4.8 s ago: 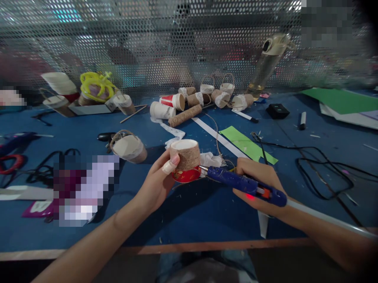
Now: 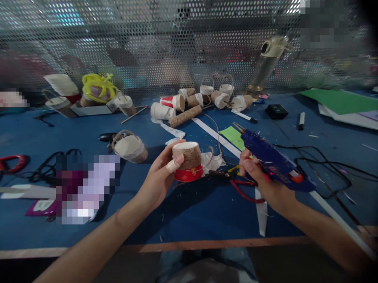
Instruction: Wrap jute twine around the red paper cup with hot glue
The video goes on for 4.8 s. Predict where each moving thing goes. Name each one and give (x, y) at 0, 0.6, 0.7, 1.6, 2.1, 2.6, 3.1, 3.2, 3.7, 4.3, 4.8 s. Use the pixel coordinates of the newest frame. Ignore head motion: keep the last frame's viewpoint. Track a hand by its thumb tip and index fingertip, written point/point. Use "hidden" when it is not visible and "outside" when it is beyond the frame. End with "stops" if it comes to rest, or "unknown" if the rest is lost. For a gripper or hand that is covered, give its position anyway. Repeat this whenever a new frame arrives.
red paper cup wrapped in twine: (188, 162) (197, 172) (198, 173) (196, 170) (193, 167) (192, 166) (195, 168) (194, 168) (197, 169) stops
blue hot glue gun: (273, 160) (241, 183) (238, 183) (237, 186) (237, 185) (245, 180) (247, 160) (247, 160) stops
left hand: (184, 155)/(185, 143) (199, 163)/(198, 152) (199, 164)/(199, 153) (198, 161)/(197, 151) (192, 157)/(192, 148) (194, 159)/(190, 147) (195, 162)/(192, 150) (196, 162)/(192, 150) (197, 163)/(192, 152) stops
right hand: (242, 163)/(246, 161) (223, 175)/(224, 171) (224, 171)/(224, 176) (224, 189)/(229, 183) (224, 182)/(231, 181) (222, 187)/(229, 178) (223, 171)/(228, 172) stops

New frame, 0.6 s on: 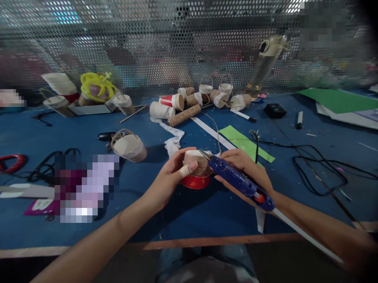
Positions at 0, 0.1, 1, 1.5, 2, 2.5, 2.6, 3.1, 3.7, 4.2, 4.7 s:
blue hot glue gun: (239, 181) (236, 181) (235, 184) (235, 183) (243, 178) (245, 158) (245, 158) (243, 158) stops
left hand: (198, 162)/(197, 151) (198, 162)/(198, 151) (197, 160)/(196, 150) (191, 156)/(191, 147) (193, 157)/(189, 146) (193, 161)/(190, 148) (194, 161)/(190, 149) (195, 162)/(191, 150) stops
right hand: (221, 173)/(222, 169) (223, 170)/(222, 174) (223, 187)/(227, 181) (223, 180)/(229, 179) (221, 185)/(227, 176) (221, 169)/(227, 171) (221, 169)/(227, 170) (220, 168)/(226, 169) stops

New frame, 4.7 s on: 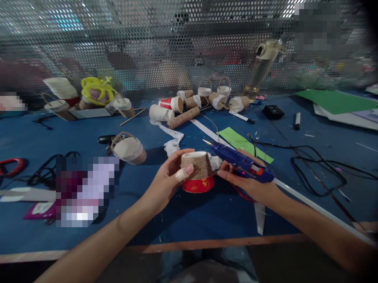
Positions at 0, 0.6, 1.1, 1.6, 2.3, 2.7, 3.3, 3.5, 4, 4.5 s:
red paper cup wrapped in twine: (197, 172) (197, 173) (196, 172) (196, 171) (196, 171) (201, 174) (199, 173) (193, 173) (184, 168) (180, 165)
blue hot glue gun: (242, 162) (240, 162) (240, 162) (243, 161) (245, 160) (243, 162) (242, 164) (241, 166) (249, 164) (243, 183)
left hand: (194, 165)/(193, 153) (193, 167)/(194, 153) (194, 166)/(194, 154) (193, 165)/(193, 152) (193, 164)/(193, 152) (194, 168)/(197, 154) (189, 158)/(199, 156) (191, 162)/(194, 156) (173, 152)/(187, 149) (172, 153)/(182, 143)
right hand: (218, 172)/(225, 170) (217, 174)/(226, 170) (218, 171)/(227, 169) (219, 170)/(228, 169) (219, 169)/(228, 168) (220, 172)/(227, 168) (218, 176)/(227, 171) (218, 177)/(225, 173) (220, 172)/(229, 172) (226, 185)/(234, 187)

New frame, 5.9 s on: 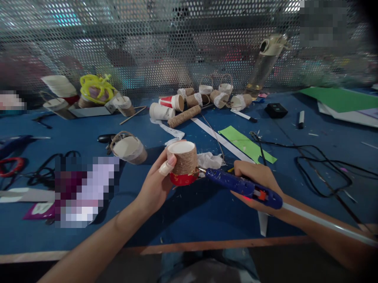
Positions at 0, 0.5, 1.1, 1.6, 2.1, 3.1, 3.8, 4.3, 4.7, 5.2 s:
red paper cup wrapped in twine: (183, 163) (184, 162) (184, 162) (194, 167) (195, 168) (200, 170) stops
blue hot glue gun: (243, 186) (243, 186) (241, 179) (242, 165) (244, 165) (243, 157) (244, 159) (241, 162) stops
left hand: (174, 154)/(185, 143) (173, 148)/(184, 141) (171, 147)/(183, 145) (182, 154)/(192, 148) (187, 157)/(193, 149) (194, 164)/(199, 151) (196, 169)/(200, 154) stops
right hand: (233, 184)/(246, 185) (233, 183)/(246, 186) (232, 180)/(247, 184) (219, 182)/(220, 165) (218, 183)/(223, 175) (221, 170)/(229, 170) (221, 170)/(229, 172) stops

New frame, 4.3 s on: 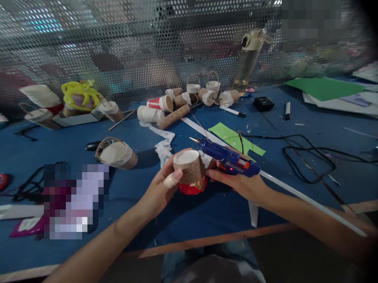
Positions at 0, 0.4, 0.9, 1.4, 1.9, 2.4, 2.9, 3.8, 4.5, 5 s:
red paper cup wrapped in twine: (190, 172) (190, 171) (190, 171) (191, 171) (180, 169) (173, 173) (176, 178) (170, 167) (174, 165) (172, 164)
blue hot glue gun: (227, 158) (227, 159) (228, 159) (231, 159) (229, 159) (221, 159) (220, 155) (243, 170) (237, 189) (236, 188)
left hand: (182, 168)/(190, 152) (183, 167)/(189, 152) (184, 169)/(189, 153) (187, 172)/(189, 153) (169, 158)/(182, 154) (152, 158)/(176, 152) (156, 164)/(182, 154) (152, 153)/(173, 149) (159, 157)/(172, 146) (157, 155)/(172, 146)
right hand: (207, 171)/(214, 169) (207, 172)/(214, 170) (207, 171)/(214, 169) (209, 171)/(217, 166) (210, 171)/(215, 166) (210, 172)/(212, 164) (205, 171)/(205, 160) (220, 176)/(229, 178) (222, 185)/(234, 186) (225, 184)/(236, 185)

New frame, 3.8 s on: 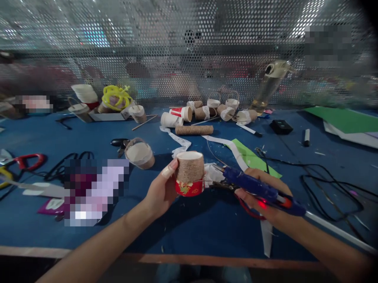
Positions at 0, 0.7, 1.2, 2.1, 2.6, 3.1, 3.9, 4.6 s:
blue hot glue gun: (262, 191) (253, 209) (252, 208) (250, 205) stops
left hand: (177, 159)/(193, 158) (182, 163)/(192, 154) (182, 161)/(193, 154) (180, 160)/(191, 154) (181, 158)/(192, 157) (185, 161)/(193, 158) stops
right hand: (237, 192)/(247, 196) (237, 202)/(251, 206) (240, 201)/(253, 204) stops

